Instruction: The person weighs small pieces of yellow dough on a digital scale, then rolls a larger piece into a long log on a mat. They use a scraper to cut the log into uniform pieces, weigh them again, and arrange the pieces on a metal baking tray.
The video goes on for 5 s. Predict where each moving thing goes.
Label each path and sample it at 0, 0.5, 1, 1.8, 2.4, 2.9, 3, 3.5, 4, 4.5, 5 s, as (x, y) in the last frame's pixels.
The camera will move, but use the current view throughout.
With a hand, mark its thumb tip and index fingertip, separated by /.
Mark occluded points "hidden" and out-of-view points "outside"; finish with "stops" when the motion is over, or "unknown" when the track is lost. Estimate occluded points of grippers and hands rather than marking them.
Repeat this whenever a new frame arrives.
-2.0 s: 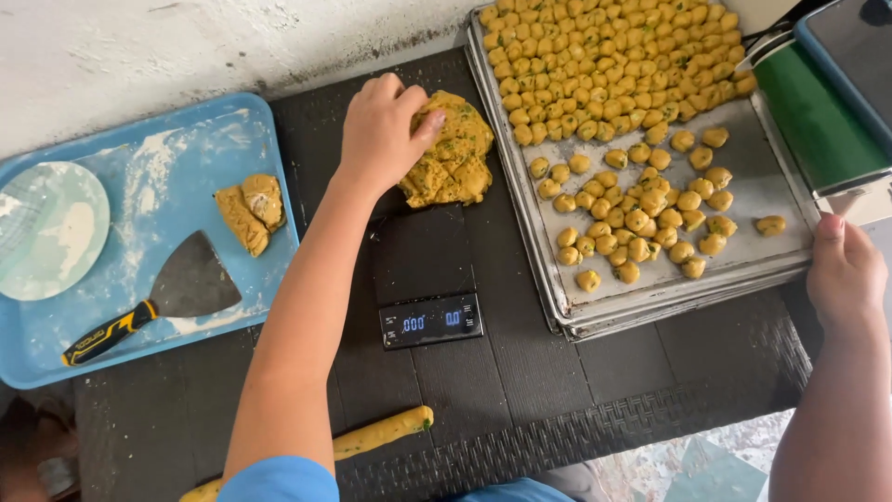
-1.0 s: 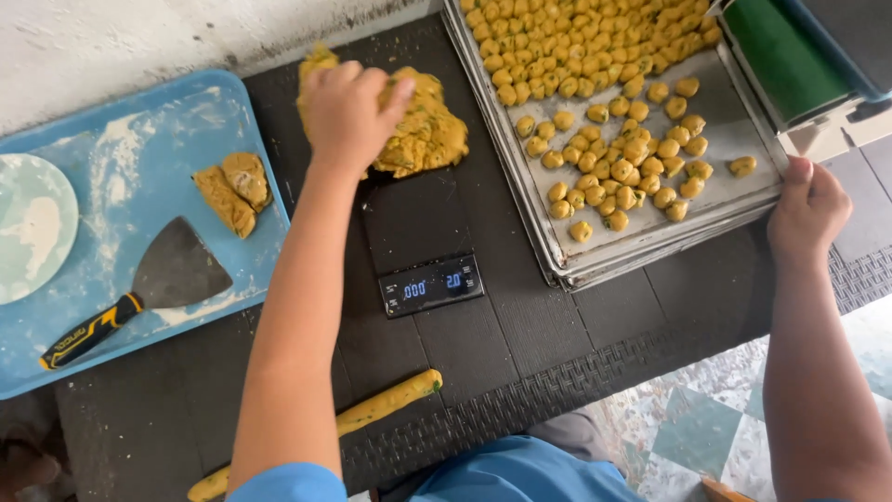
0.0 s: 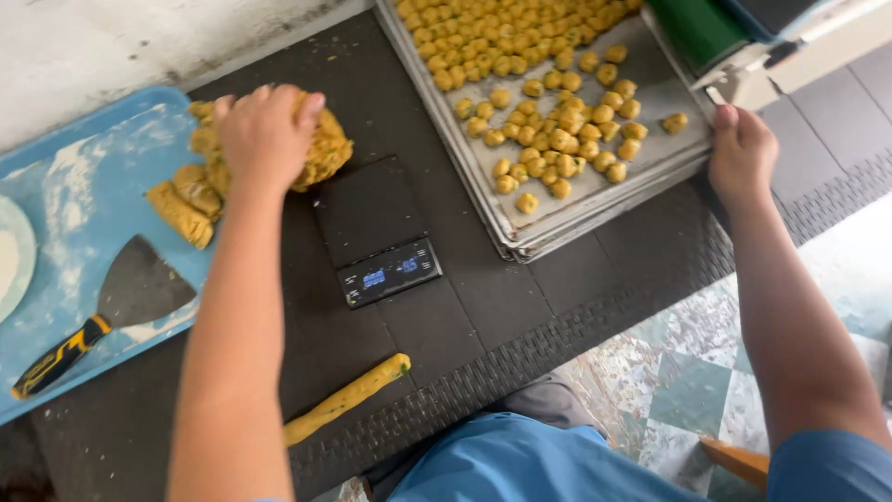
stack of metal baking trays: (546, 86) (549, 104) (551, 139) (553, 196) stops
left hand: (321, 91)/(303, 107) (502, 246)/(444, 224) (495, 238)/(438, 263) (600, 219)/(612, 207) (602, 214)/(597, 213) (611, 173)/(619, 178) (617, 176)/(621, 183) (583, 250)/(589, 242) (592, 251)/(594, 251) (625, 208)/(619, 207) (584, 180)/(604, 178)
right hand: (730, 104)/(718, 128) (706, 109)/(697, 105) (669, 189)/(676, 177) (657, 208)/(659, 199) (638, 226)/(627, 203) (650, 174)/(653, 157) (648, 177)/(654, 161) (629, 260)/(616, 243) (622, 277)/(624, 263) (660, 204)/(652, 200) (661, 211)/(662, 188)

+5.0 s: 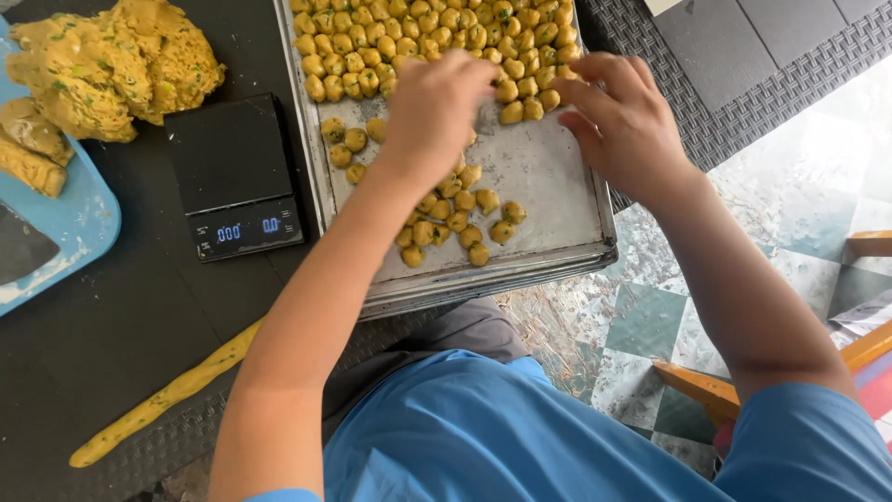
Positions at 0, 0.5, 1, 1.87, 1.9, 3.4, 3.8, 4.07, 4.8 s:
left hand: (473, 91)/(495, 86) (441, 139)/(439, 109) (430, 125)/(442, 119) (522, 126)/(525, 136) (527, 125)/(524, 138) (463, 165)/(458, 143) (511, 156)/(533, 150) (526, 141)/(523, 155) (442, 187)/(446, 177)
right hand: (555, 122)/(551, 93) (480, 125)/(449, 100) (465, 140)/(459, 126) (566, 116)/(560, 99) (566, 115)/(561, 97) (572, 156)/(562, 144) (561, 158)/(560, 132) (560, 136)/(560, 122) (467, 193)/(451, 148)

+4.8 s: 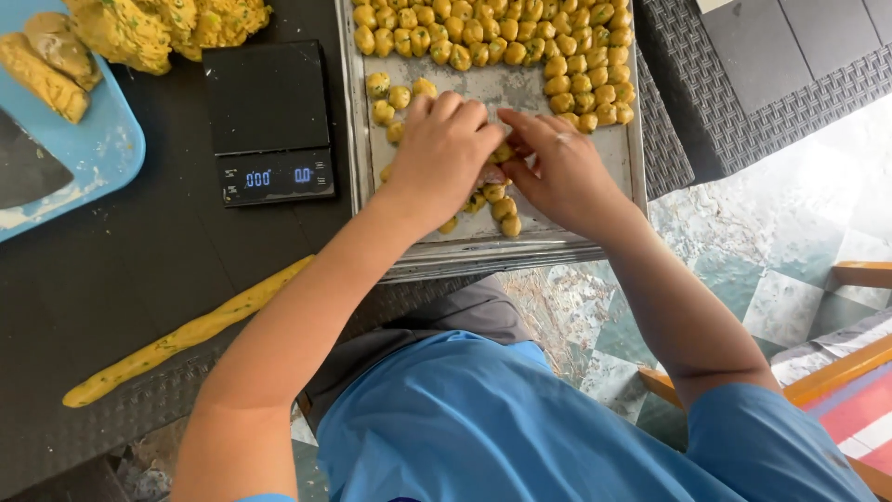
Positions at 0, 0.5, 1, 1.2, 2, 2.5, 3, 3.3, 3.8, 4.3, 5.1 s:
left hand: (486, 156)/(491, 146) (468, 101)/(470, 84) (563, 141)/(571, 151) (570, 141)/(574, 146) (375, 104)/(374, 81) (423, 105)/(422, 87) (578, 166)/(584, 157) (536, 161)/(580, 141) (473, 200)/(465, 197) (471, 198)/(468, 186) (595, 186)/(579, 170)
right hand: (510, 164)/(500, 117) (512, 193)/(502, 172) (616, 143)/(611, 130) (599, 146)/(611, 127) (422, 89)/(417, 85) (488, 91)/(469, 75) (618, 161)/(624, 143) (618, 160)/(623, 142) (496, 218)/(505, 183) (551, 194)/(549, 187) (613, 178)/(617, 160)

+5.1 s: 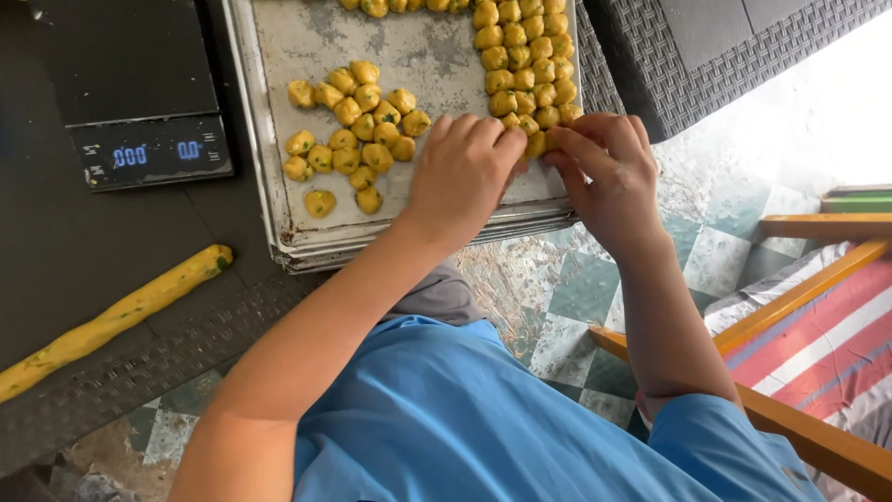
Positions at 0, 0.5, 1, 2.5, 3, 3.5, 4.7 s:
left hand: (531, 156)/(514, 138) (397, 165)/(383, 140) (357, 165)/(362, 131) (384, 196)/(349, 180) (381, 197)/(359, 184) (540, 196)/(538, 185) (305, 182)/(285, 166)
right hand: (549, 147)/(553, 127) (409, 158)/(381, 104) (421, 151)/(390, 110) (390, 164)/(366, 101) (419, 163)/(411, 139) (566, 191)/(558, 177) (368, 125)/(356, 91)

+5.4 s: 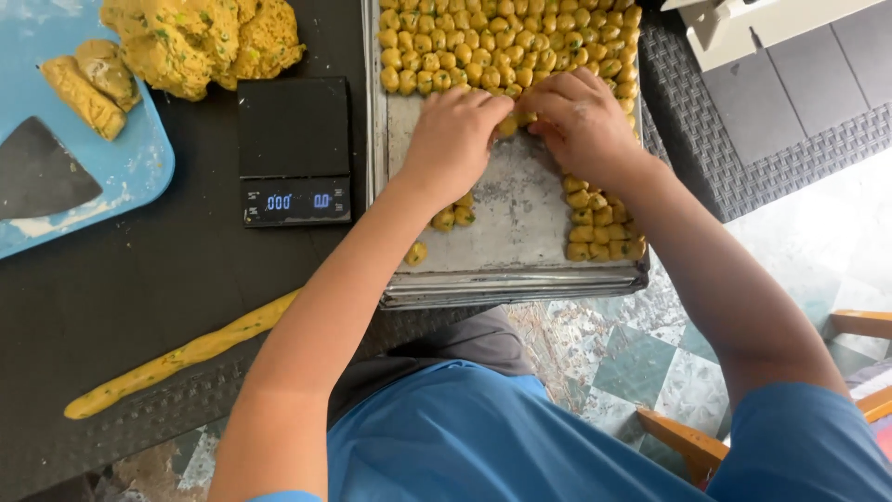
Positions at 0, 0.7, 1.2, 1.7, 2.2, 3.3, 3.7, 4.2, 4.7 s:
left hand: (487, 131)/(507, 112) (420, 136)/(435, 132) (415, 163)/(406, 151) (411, 138)/(413, 122) (447, 104)/(436, 93) (385, 96)/(385, 97) (429, 274)/(409, 248) (434, 227)/(432, 198) (501, 141)/(505, 140)
right hand: (534, 122)/(519, 101) (528, 138)/(496, 123) (477, 166)/(454, 144) (460, 140)/(439, 136) (455, 113)/(460, 97) (404, 109)/(402, 81) (428, 242)/(432, 185) (458, 229)/(464, 208) (531, 148)/(527, 129)

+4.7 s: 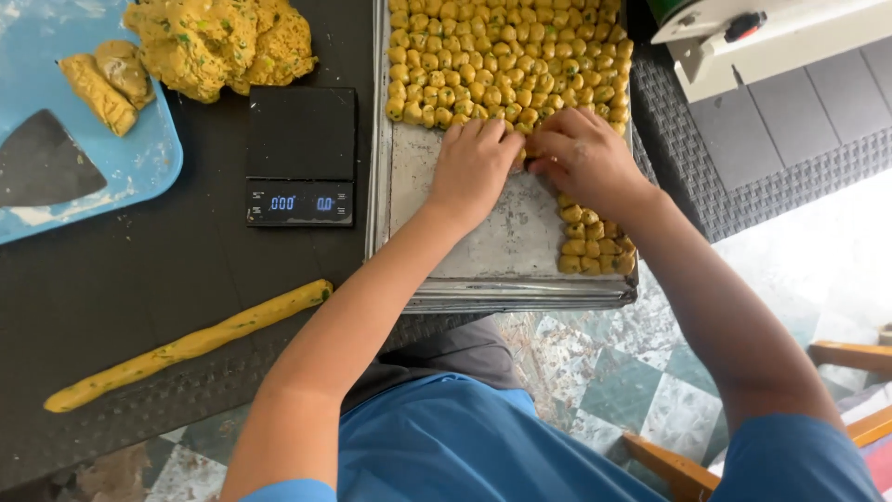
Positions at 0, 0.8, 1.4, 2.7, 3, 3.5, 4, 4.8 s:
stack of metal baking trays: (505, 117) (505, 127) (506, 88) (456, 77) stops
black digital scale: (301, 156) (301, 156) (301, 156) (295, 162) (299, 155) (298, 162) (318, 160) (318, 160)
long yellow dough log: (192, 346) (192, 346) (192, 346) (192, 346) (198, 344) (187, 351) (195, 346) (174, 335)
left hand: (504, 156)/(508, 155) (453, 315)/(446, 276) (515, 263)/(513, 233) (356, 277)/(349, 253) (166, 349)/(164, 329) (199, 365)/(204, 348) (243, 310)/(221, 263) (115, 402)/(41, 369)
right hand: (532, 165)/(529, 146) (594, 325)/(643, 245) (622, 240)/(660, 179) (498, 208)/(503, 194) (306, 262)/(275, 207) (241, 258)/(242, 224) (246, 266)/(237, 229) (243, 339)/(219, 293)

